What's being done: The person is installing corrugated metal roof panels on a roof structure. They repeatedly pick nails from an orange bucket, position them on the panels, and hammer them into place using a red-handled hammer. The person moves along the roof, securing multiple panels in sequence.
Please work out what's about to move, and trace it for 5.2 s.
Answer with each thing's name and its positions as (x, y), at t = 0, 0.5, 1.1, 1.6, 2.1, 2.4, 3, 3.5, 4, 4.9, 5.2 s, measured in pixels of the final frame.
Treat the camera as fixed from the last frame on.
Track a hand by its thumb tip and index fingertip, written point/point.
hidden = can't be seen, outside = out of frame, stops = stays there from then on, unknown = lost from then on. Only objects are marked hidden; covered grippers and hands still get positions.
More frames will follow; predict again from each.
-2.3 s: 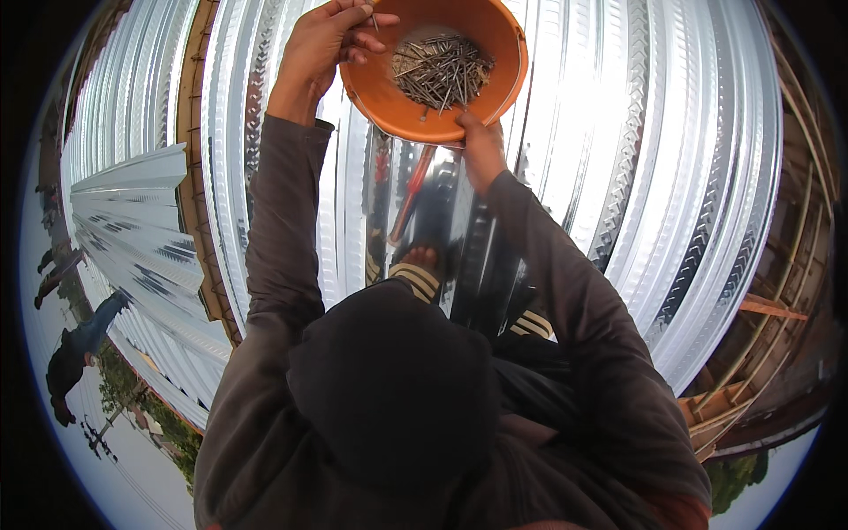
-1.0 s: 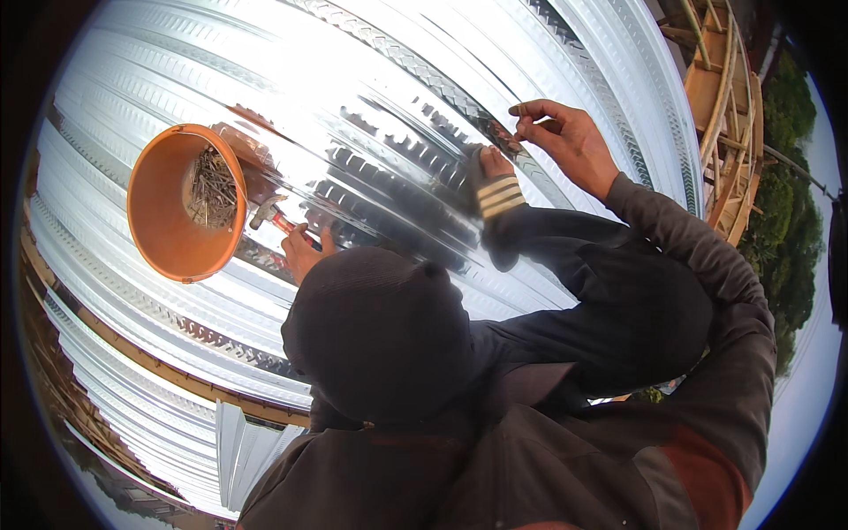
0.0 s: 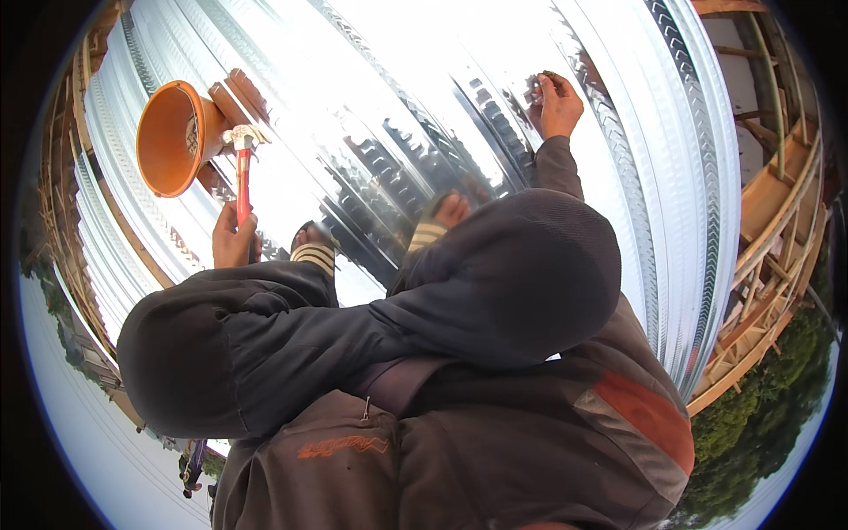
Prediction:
red-handled claw hammer: (244, 183) (298, 119) (334, 81) (338, 85) (359, 81) (424, 61) (523, 49) (534, 55) (534, 52) (522, 43) (534, 53)
metal nail: (538, 79) (533, 81) (535, 82) (530, 79) (533, 80) (536, 81) (548, 72) (548, 70) (543, 62) stops
left hand: (255, 217)/(251, 213) (306, 158)/(301, 142) (336, 116)/(335, 111) (337, 123)/(335, 116) (355, 119)/(353, 112) (405, 96)/(408, 89) (496, 69)/(489, 62) (500, 74)/(493, 64) (504, 67)/(493, 62) (495, 61)/(481, 55) (508, 68)/(492, 60)

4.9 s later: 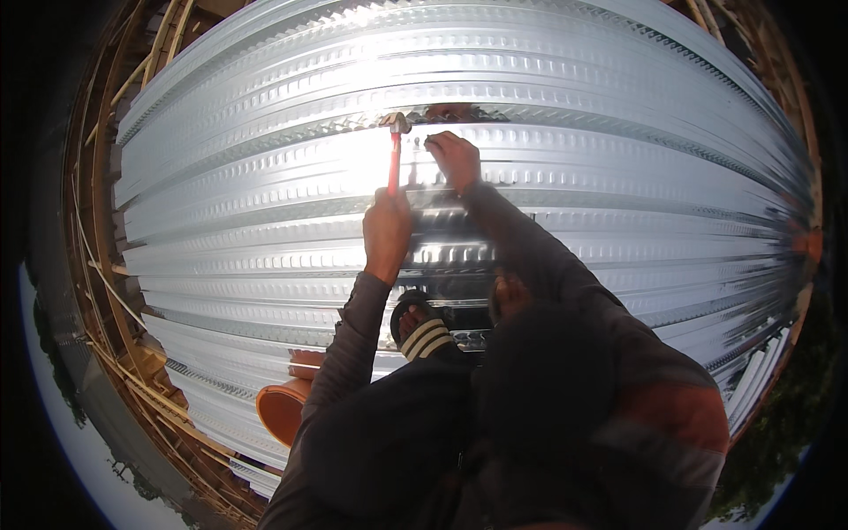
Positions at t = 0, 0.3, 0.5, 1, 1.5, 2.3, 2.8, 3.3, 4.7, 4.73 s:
left hand: (401, 194)/(392, 199) (412, 188)/(401, 193) (412, 188)/(402, 194) (413, 193)/(404, 201) (408, 195)/(397, 201) (407, 191)/(398, 200) (410, 177)/(400, 186) (410, 176)/(403, 189) (412, 186)/(406, 193) (411, 185)/(407, 194)

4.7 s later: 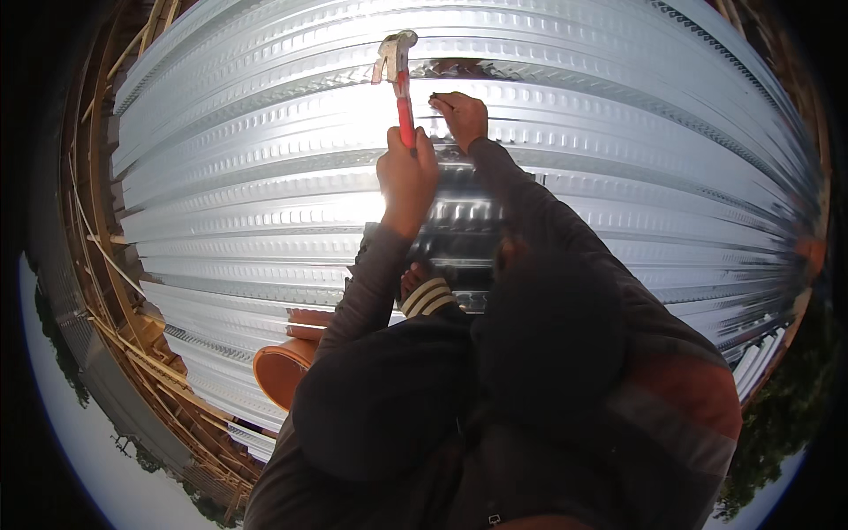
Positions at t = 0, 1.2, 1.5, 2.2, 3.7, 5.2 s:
red-handled claw hammer: (404, 109) (380, 101) (367, 121) (429, 106) (419, 108) (423, 102)
left hand: (420, 133)/(414, 143) (399, 123)/(395, 138) (387, 147)/(388, 162) (430, 140)/(417, 145) (422, 140)/(408, 148) (429, 132)/(412, 140)
right hand: (433, 103)/(435, 99) (442, 99)/(443, 93) (443, 88)/(442, 83) (443, 95)/(440, 93) (435, 96)/(435, 95) (434, 93)/(439, 92)

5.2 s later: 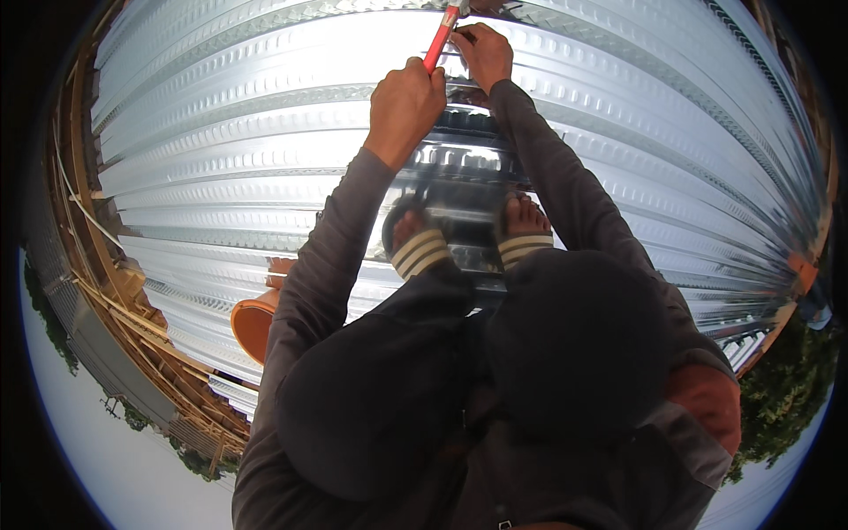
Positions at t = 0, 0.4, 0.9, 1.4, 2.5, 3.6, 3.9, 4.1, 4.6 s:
red-handled claw hammer: (439, 42) (420, 49) (402, 64) (410, 60) (411, 71) hidden hidden hidden hidden
metal nail: (453, 32) (459, 24) (455, 29) (443, 38) (473, 71) hidden hidden hidden hidden
left hand: (442, 75)/(421, 82) (427, 79)/(408, 91) (413, 91)/(404, 116) (421, 87)/(405, 109) (443, 93)/(438, 93) unknown
right hand: (449, 36)/(454, 37) (459, 30)/(460, 27) (454, 31)/(456, 27) (450, 42)/(446, 37) (494, 64)/(485, 59) unknown

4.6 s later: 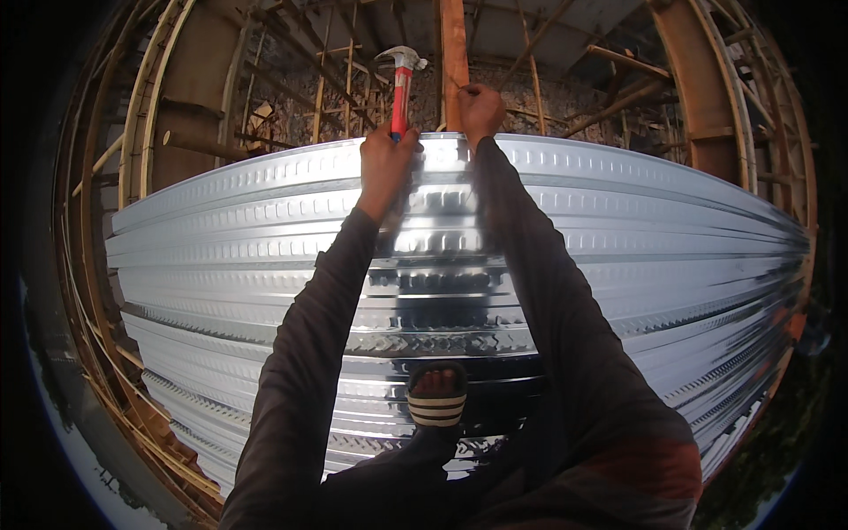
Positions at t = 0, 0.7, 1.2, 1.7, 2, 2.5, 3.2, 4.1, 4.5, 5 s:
red-handled claw hammer: (400, 101) (425, 90) (429, 98) (421, 82) (423, 97) (427, 100) (399, 71) (373, 416) outside (386, 498)
metal nail: (457, 85) (458, 91) (461, 92) (459, 91) (459, 93) (460, 91) (464, 86) (568, 330) (571, 439) (508, 400)
left hand: (415, 131)/(412, 139) (420, 109)/(399, 113) (422, 115)/(403, 114) (419, 101)/(400, 106) (417, 114)/(397, 116) (420, 118)/(399, 119) (399, 95)/(384, 111) (389, 363)/(380, 355) outside (405, 503)/(393, 487)
right hand: (461, 91)/(464, 90) (458, 95)/(462, 94) (461, 97)/(461, 96) (460, 95)/(462, 96) (457, 94)/(462, 96) (456, 96)/(463, 98) (468, 88)/(472, 86) (607, 323)/(599, 303) (586, 443)/(587, 428) (515, 403)/(514, 389)

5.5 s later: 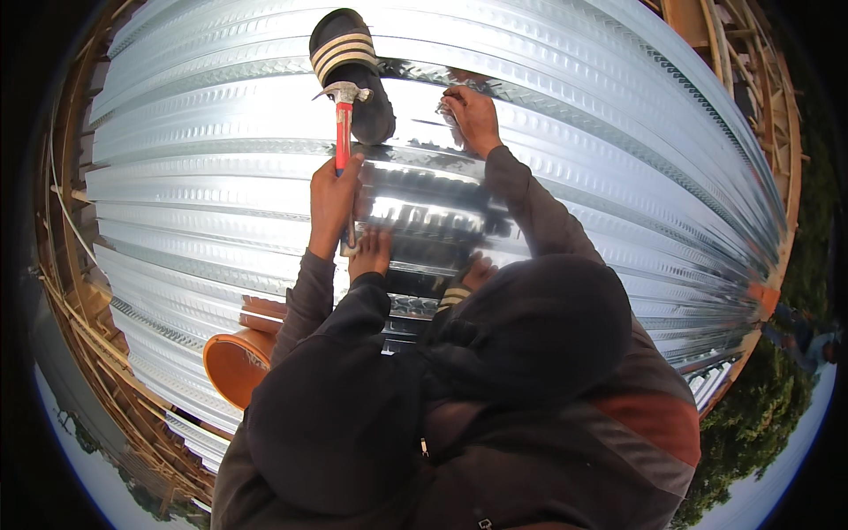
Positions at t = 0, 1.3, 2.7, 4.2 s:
red-handled claw hammer: (343, 139) (422, 127) (413, 125) (417, 113)
left hand: (358, 158)/(355, 182) (417, 153)/(404, 158) (414, 139)/(397, 142) (418, 143)/(401, 146)
right hand: (447, 98)/(447, 97) (444, 112)/(445, 108) (441, 102)/(443, 99) (451, 127)/(456, 108)

